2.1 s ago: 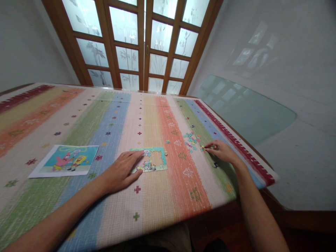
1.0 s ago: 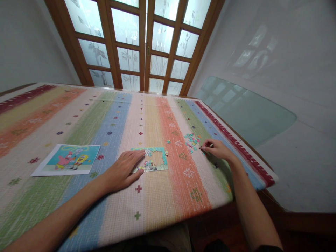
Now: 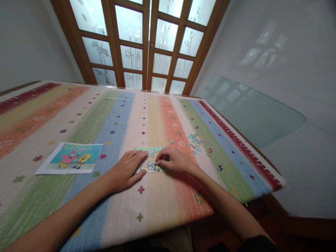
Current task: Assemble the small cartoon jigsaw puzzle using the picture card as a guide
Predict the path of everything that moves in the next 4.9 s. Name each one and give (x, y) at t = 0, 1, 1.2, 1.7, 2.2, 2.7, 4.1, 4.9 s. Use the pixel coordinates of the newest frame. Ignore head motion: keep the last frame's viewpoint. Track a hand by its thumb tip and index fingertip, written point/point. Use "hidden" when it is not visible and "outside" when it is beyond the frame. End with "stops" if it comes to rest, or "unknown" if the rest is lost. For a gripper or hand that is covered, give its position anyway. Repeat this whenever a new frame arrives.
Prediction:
small yellow puzzle piece: hidden hidden hidden hidden (198, 139) (200, 140) (180, 151) (154, 158)
right hand: (159, 163)/(156, 165) (157, 163)/(156, 166) (157, 164)/(156, 166) (192, 142)/(189, 143) (203, 144)/(197, 141) (203, 143)/(197, 141) (181, 151)/(181, 150) (160, 157)/(154, 161)

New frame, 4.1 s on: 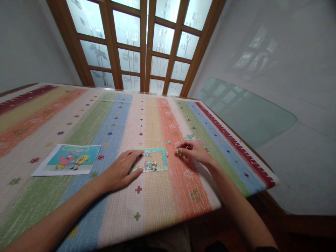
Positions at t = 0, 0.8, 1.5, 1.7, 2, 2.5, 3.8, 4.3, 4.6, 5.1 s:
small yellow puzzle piece: (177, 151) (151, 158) (151, 155) (153, 155) (154, 157) (156, 156) (158, 157) (157, 158) (158, 158) (163, 155)
right hand: (178, 151)/(178, 150) (157, 157)/(151, 161) (156, 155)/(150, 157) (158, 155)/(152, 157) (158, 158)/(153, 158) (159, 160)/(156, 158) (159, 161)/(158, 160) (161, 162)/(158, 160) (160, 161)/(159, 161) (164, 155)/(165, 155)

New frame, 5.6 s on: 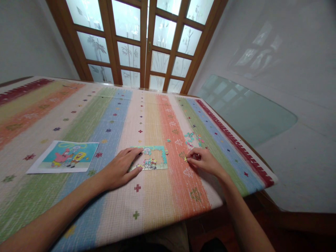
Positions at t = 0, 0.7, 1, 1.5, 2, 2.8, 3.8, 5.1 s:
small pale blue puzzle piece: hidden hidden (206, 152) (205, 155) (205, 156) (153, 157) (146, 156) (147, 157)
left hand: (140, 167)/(144, 152) (141, 166)/(143, 151) (141, 167)/(144, 151) (140, 167)/(144, 151) (140, 167)/(143, 151) (140, 168)/(144, 152) (141, 168)/(148, 160) (140, 167)/(144, 152)
right hand: (188, 159)/(189, 161) (208, 142)/(204, 142) (208, 154)/(206, 153) (206, 156)/(207, 157) (205, 159)/(204, 156) (155, 157)/(155, 157) (148, 155)/(147, 156) (147, 167)/(145, 154)

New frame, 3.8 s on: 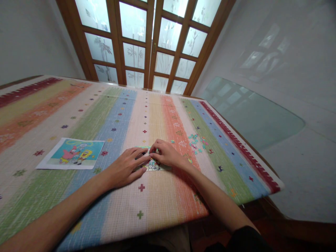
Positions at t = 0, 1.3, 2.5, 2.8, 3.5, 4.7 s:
small yellow and teal puzzle piece: hidden hidden (171, 153) (170, 153) (174, 154) (155, 156)
left hand: (145, 168)/(153, 160) (145, 167)/(148, 152) (138, 154)/(133, 160) (135, 152)/(127, 161) (152, 175)/(153, 179) (159, 177)/(162, 173)
right hand: (152, 155)/(151, 156) (151, 167)/(149, 154) (172, 154)/(171, 153) (172, 156)/(171, 154) (176, 155)/(176, 155) (157, 156)/(153, 158)

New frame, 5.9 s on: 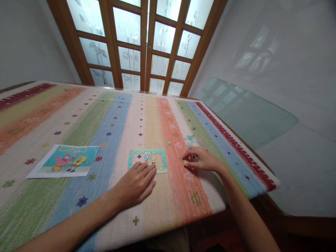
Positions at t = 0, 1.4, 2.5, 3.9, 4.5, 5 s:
small yellow puzzle piece: (184, 162) (155, 160) stops
right hand: (184, 165)/(184, 162) (159, 159)/(157, 161) (159, 159)/(157, 161) (199, 140)/(197, 140) (192, 145)/(191, 145) (170, 146)/(168, 143)

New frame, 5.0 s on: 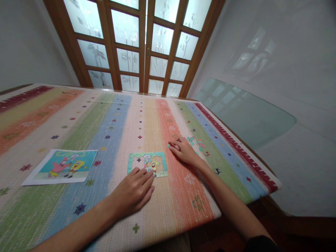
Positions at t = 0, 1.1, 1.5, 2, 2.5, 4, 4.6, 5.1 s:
small turquoise puzzle piece: (169, 146) (152, 164) (150, 165) (149, 164) (151, 164) hidden hidden hidden
right hand: (170, 148)/(168, 146) (152, 162)/(154, 162) (152, 165)/(152, 166) (151, 165)/(149, 166) (155, 163)/(150, 165) (194, 147)/(196, 149) (193, 141)/(190, 139) (188, 140)/(188, 140)

